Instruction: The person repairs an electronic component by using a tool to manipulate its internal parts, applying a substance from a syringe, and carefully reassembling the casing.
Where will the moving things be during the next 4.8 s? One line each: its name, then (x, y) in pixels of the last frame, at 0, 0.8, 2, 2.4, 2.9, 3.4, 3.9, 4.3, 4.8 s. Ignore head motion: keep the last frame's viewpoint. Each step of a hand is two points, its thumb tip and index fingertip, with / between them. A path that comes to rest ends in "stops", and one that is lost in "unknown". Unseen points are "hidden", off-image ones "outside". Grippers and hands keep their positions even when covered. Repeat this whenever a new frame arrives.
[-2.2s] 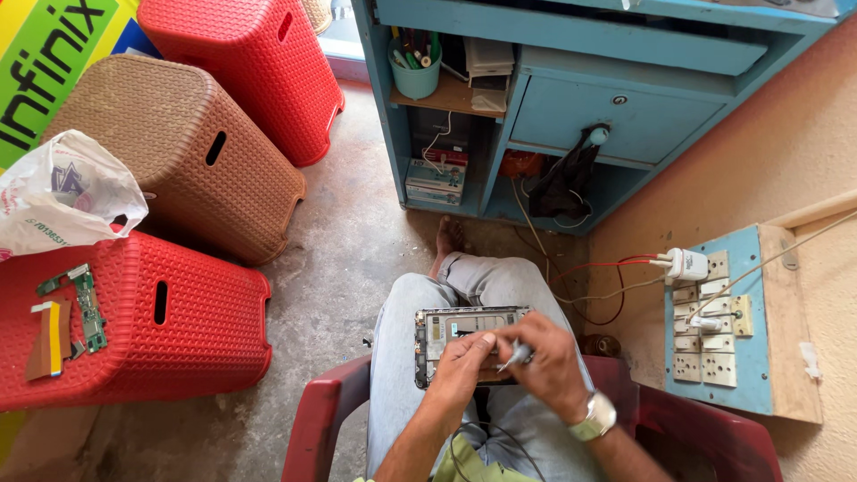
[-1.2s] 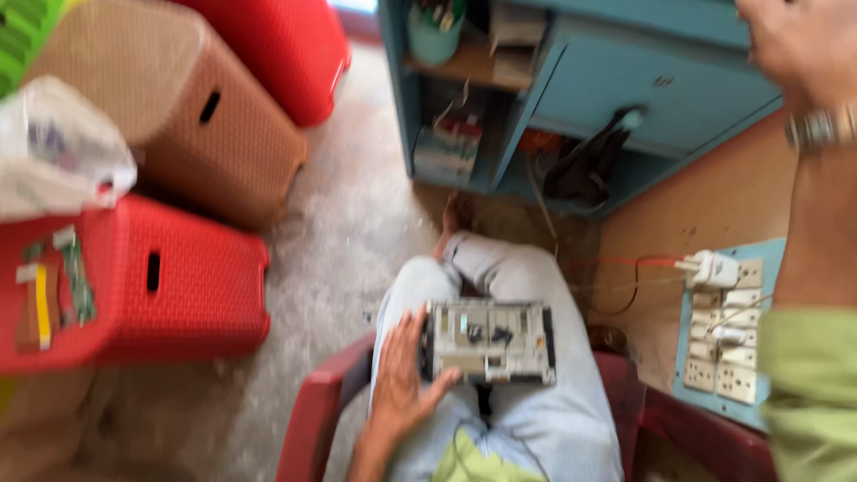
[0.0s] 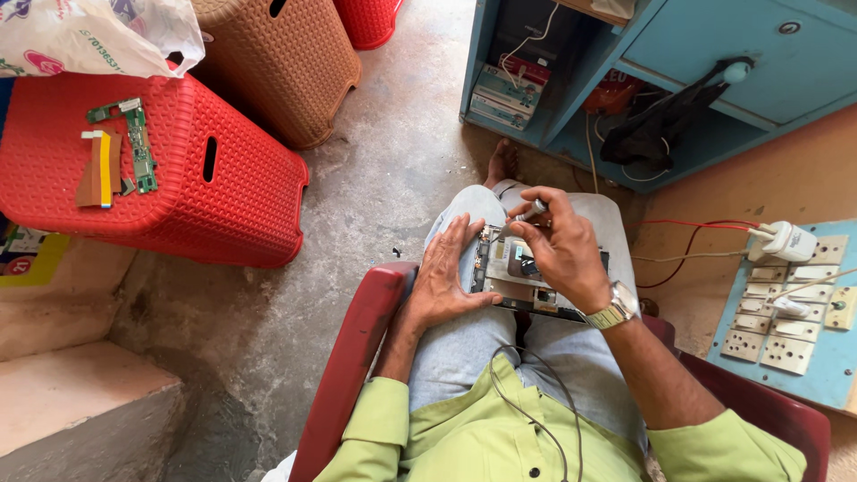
small grey precision screwdriver: (528, 213) (510, 215) hidden hidden hidden (490, 234) (490, 232) (490, 230) hidden
right hand: (515, 225)/(527, 196) (498, 227)/(508, 202) (483, 235)/(502, 217) (488, 239)/(487, 225) (489, 239)/(510, 226) (487, 243)/(492, 229) (493, 241)/(491, 221) (494, 236)/(491, 229) (491, 232)/(494, 224)

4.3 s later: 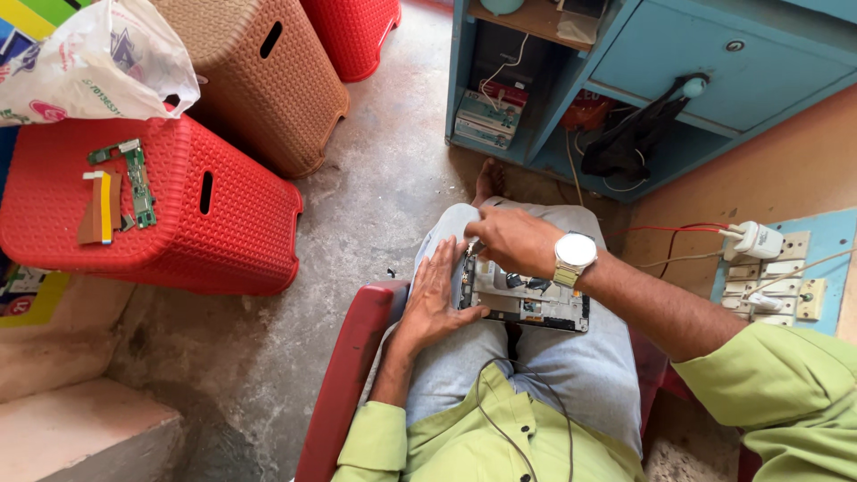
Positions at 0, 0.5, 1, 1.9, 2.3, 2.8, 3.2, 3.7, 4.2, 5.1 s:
opened tablet chassis: (526, 289) (524, 287) (526, 288) (553, 285) (564, 282) (590, 289) (602, 282) (597, 288) (586, 307) (584, 298)
left hand: (484, 314)/(450, 237) (481, 313)/(455, 240) (485, 313)/(457, 239) (509, 305)/(505, 219) (519, 292)/(533, 202) (539, 288)/(562, 201) (544, 277)/(589, 193) (553, 277)/(605, 189) (538, 295)/(562, 201) (535, 287)/(536, 243)
right hand: (478, 253)/(475, 247) (475, 249)/(478, 242) (474, 247)/(480, 241) (519, 243)/(521, 234) (529, 241)/(531, 235) (555, 264)/(554, 264) (567, 253)/(572, 254) (574, 248)/(577, 243) (561, 262)/(568, 253) (548, 252)/(561, 242)

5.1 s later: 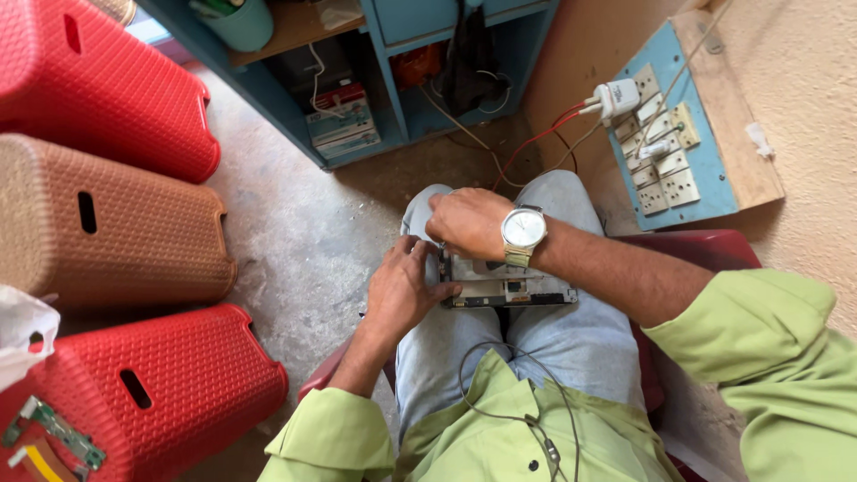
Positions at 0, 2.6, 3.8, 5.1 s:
small grey precision screwdriver: hidden (612, 255) (471, 226) hidden
right hand: (445, 252)/(450, 235) (587, 266)/(587, 244) (467, 227)/(469, 217) (448, 240)/(458, 228)

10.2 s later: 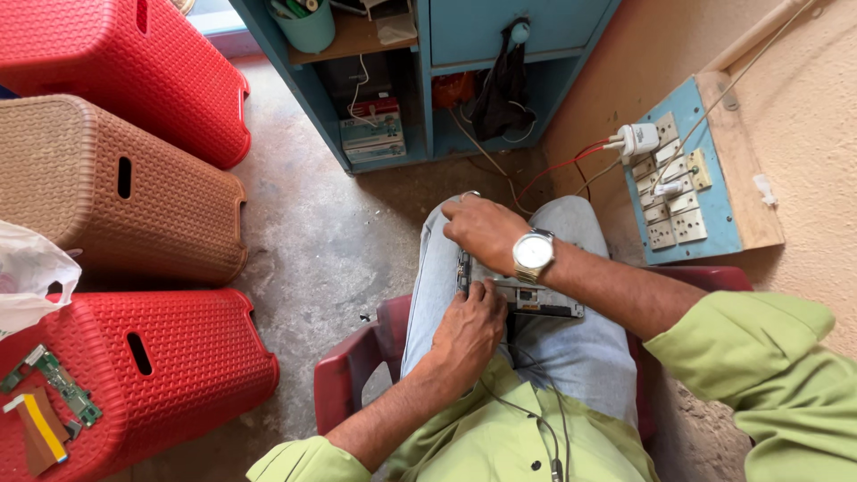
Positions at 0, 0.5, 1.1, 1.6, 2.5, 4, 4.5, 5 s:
small grey precision screwdriver: hidden hidden hidden hidden hidden (588, 309) (608, 275) (515, 253)
left hand: (489, 326)/(493, 297) (493, 326)/(496, 298) (491, 329)/(497, 297) (494, 327)/(498, 296) (497, 325)/(501, 298) outside outside (469, 331)/(471, 300)
right hand: (466, 239)/(466, 236) (472, 244)/(473, 235) (470, 245)/(469, 239) (467, 251)/(475, 235) (479, 247)/(474, 240) (578, 314)/(572, 300) (590, 283)/(590, 267) (512, 259)/(510, 247)

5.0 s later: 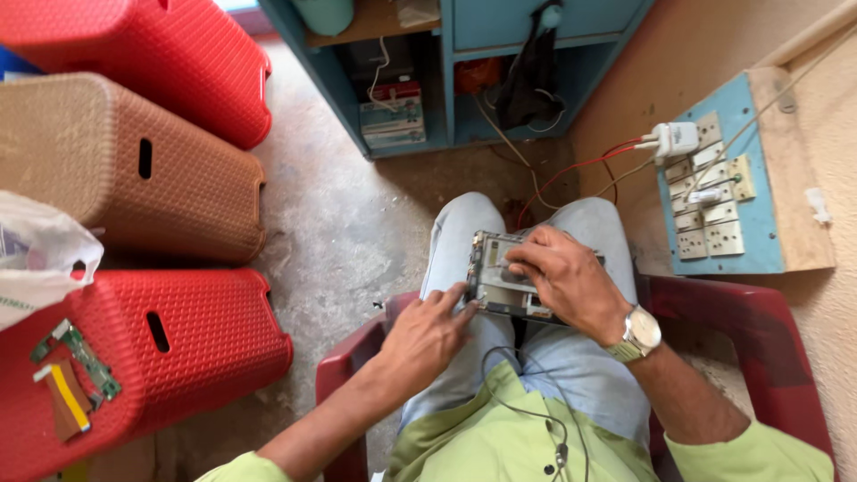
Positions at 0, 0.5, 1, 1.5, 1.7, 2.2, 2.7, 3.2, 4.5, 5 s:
small grey precision screwdriver: (516, 261) (490, 267) (485, 266) (485, 265) hidden hidden hidden hidden hidden hidden
right hand: (512, 267)/(510, 255) (496, 270)/(496, 262) (492, 271)/(492, 261) (491, 270)/(491, 262) (485, 269)/(491, 262) (480, 272)/(479, 268) (479, 269)/(485, 263) (481, 266)/(490, 262) (480, 266)/(492, 259) (492, 271)/(486, 262)

